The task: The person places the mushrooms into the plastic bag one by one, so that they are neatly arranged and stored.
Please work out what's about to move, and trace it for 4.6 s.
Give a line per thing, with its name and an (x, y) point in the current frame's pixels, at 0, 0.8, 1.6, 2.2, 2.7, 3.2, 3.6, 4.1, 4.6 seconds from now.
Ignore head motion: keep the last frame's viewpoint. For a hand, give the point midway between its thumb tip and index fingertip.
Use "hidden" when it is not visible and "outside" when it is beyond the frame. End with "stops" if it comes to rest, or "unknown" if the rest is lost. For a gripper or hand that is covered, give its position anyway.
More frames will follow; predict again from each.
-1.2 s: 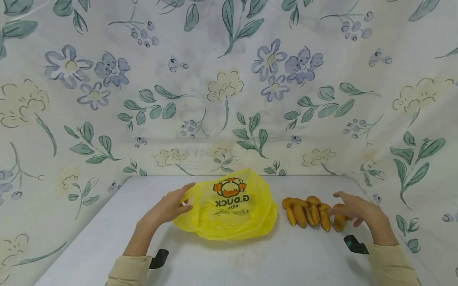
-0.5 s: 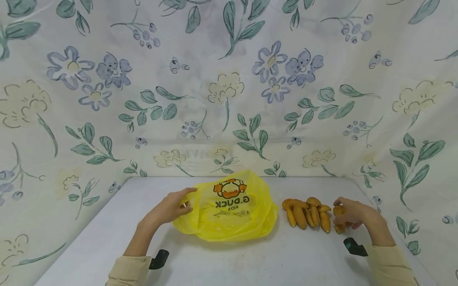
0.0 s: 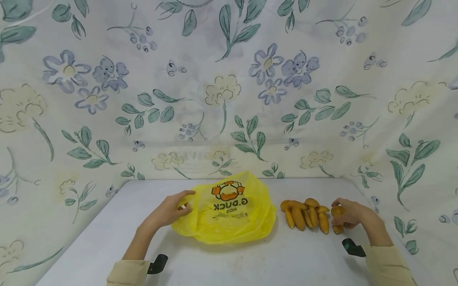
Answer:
orange-brown mushroom: (338, 220) (338, 220) (339, 220) (338, 216) (336, 207) (332, 203) (329, 201) (324, 202) (318, 202)
right hand: (319, 213) (318, 213) (320, 214) (319, 210) (316, 202) (313, 197) (309, 196) (304, 197) (298, 197)

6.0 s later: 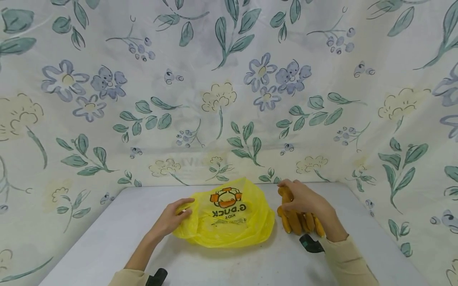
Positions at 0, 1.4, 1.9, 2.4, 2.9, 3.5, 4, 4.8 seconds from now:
orange-brown mushroom: (286, 201) (262, 206) (256, 204) (248, 205) (240, 206) (228, 212) (220, 215) (212, 219)
right hand: (268, 195) (244, 200) (238, 199) (231, 199) (222, 201) (212, 208) (204, 211) (196, 214)

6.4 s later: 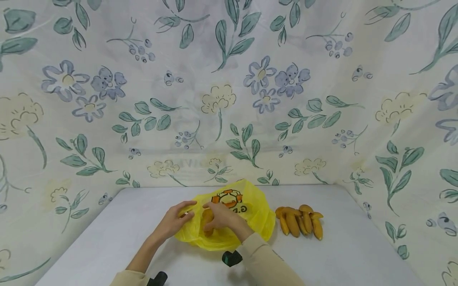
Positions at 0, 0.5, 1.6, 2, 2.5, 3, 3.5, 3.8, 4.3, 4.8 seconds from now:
right hand: (192, 217) (194, 217) (200, 217) (205, 217) (207, 217) (214, 218) (222, 213) (229, 210) (240, 209) (250, 208)

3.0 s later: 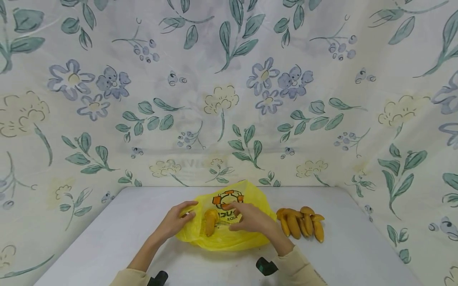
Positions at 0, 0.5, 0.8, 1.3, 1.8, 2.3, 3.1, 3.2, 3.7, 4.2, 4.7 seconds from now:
right hand: (216, 218) (223, 213) (231, 210) (241, 209) (251, 209) (259, 209) (269, 205) (270, 204) (276, 204) (284, 205) (288, 208)

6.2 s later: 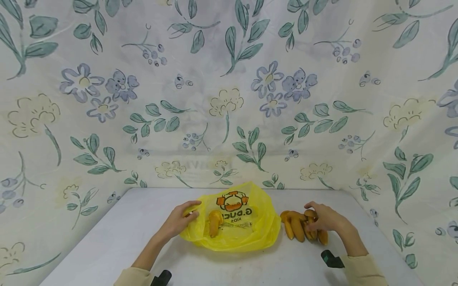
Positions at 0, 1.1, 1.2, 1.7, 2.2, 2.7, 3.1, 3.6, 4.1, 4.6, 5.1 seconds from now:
orange-brown mushroom: (312, 223) (312, 223) (312, 223) (312, 221) (311, 216) (311, 214) (309, 213) (306, 213) (302, 213) (299, 214) (294, 215)
right hand: (293, 217) (293, 218) (293, 217) (294, 216) (293, 212) (291, 210) (290, 208) (287, 208) (283, 210) (280, 211) (276, 211)

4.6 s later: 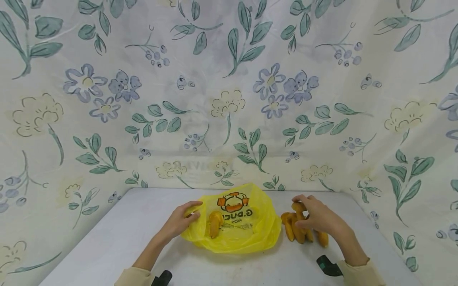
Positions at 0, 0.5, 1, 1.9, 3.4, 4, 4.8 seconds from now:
orange-brown mushroom: (300, 215) (295, 216) (289, 215) (273, 210) (247, 209) (237, 213) (234, 219)
right hand: (281, 212) (277, 213) (270, 211) (255, 205) (231, 204) (221, 207) (217, 214)

